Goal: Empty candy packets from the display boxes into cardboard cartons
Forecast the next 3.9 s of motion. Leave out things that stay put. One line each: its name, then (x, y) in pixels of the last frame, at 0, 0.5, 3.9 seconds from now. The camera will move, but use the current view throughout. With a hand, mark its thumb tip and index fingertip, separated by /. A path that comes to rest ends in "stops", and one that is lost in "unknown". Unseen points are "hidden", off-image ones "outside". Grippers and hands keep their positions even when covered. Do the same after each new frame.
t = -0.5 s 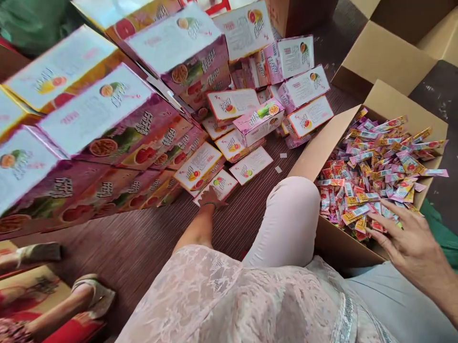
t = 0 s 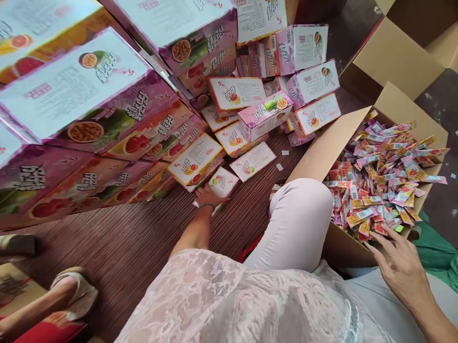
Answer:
green and pink guava display box: (218, 187) (224, 194) (452, 175)
left hand: (233, 193)/(208, 185) (226, 196)/(210, 188) outside/(421, 161)
right hand: (371, 246)/(367, 232) (364, 240)/(362, 230) unknown

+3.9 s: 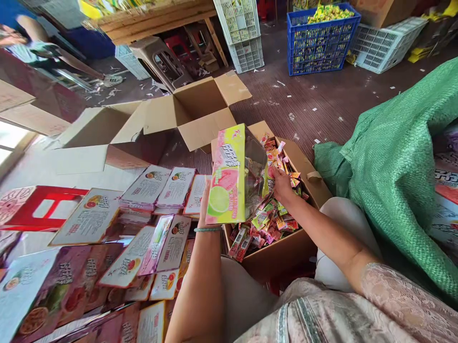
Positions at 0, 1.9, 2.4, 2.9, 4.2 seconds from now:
green and pink guava display box: (238, 174) (254, 200) (251, 204) hidden (139, 199)
left hand: (212, 176)/(231, 176) (240, 213)/(241, 176) (238, 220)/(238, 179) unknown

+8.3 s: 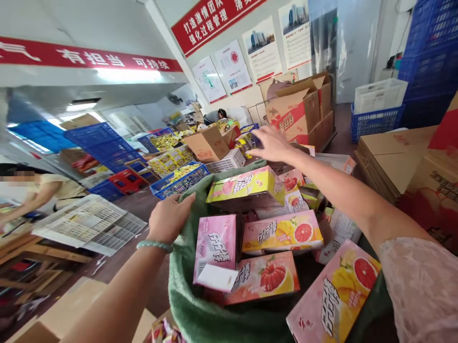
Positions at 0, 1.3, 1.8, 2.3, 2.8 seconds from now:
green and pink guava display box: (242, 188) (242, 188) (242, 188) (237, 219) (247, 195)
large green woven sack: hidden (228, 301) (223, 322) (250, 334) (250, 334)
pink and yellow grapefruit display box: hidden (253, 179) (267, 165) (262, 170) (262, 170)
pink display box with white flap: (216, 250) (216, 250) (216, 250) (216, 250) (246, 231)
right hand: (246, 157)/(251, 137) (253, 184)/(250, 176) (257, 168)/(257, 159) (237, 228)/(227, 202) (255, 221)/(249, 206)

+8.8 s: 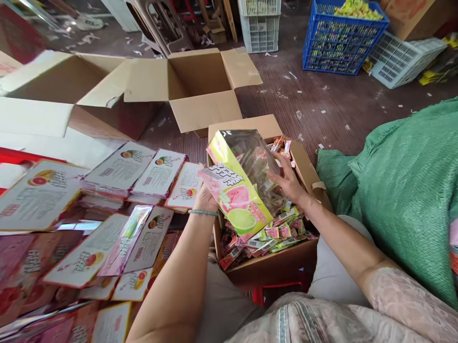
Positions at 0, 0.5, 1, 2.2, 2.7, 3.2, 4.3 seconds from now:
green and pink guava display box: (242, 183) (246, 176) (199, 184) (268, 180) hidden hidden hidden
right hand: (267, 167)/(269, 151) (260, 187)/(274, 157) (270, 154)/(282, 134) (387, 160)/(316, 147) unknown

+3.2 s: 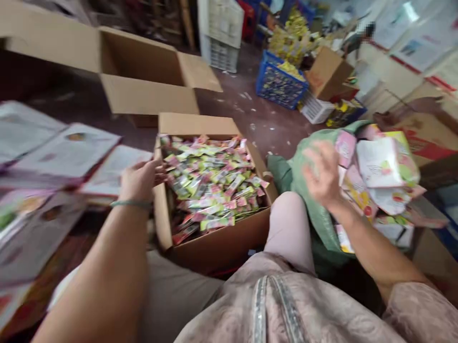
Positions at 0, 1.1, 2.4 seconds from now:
right hand: (299, 171)/(300, 158) (216, 157)/(209, 149) (203, 201)/(189, 198)

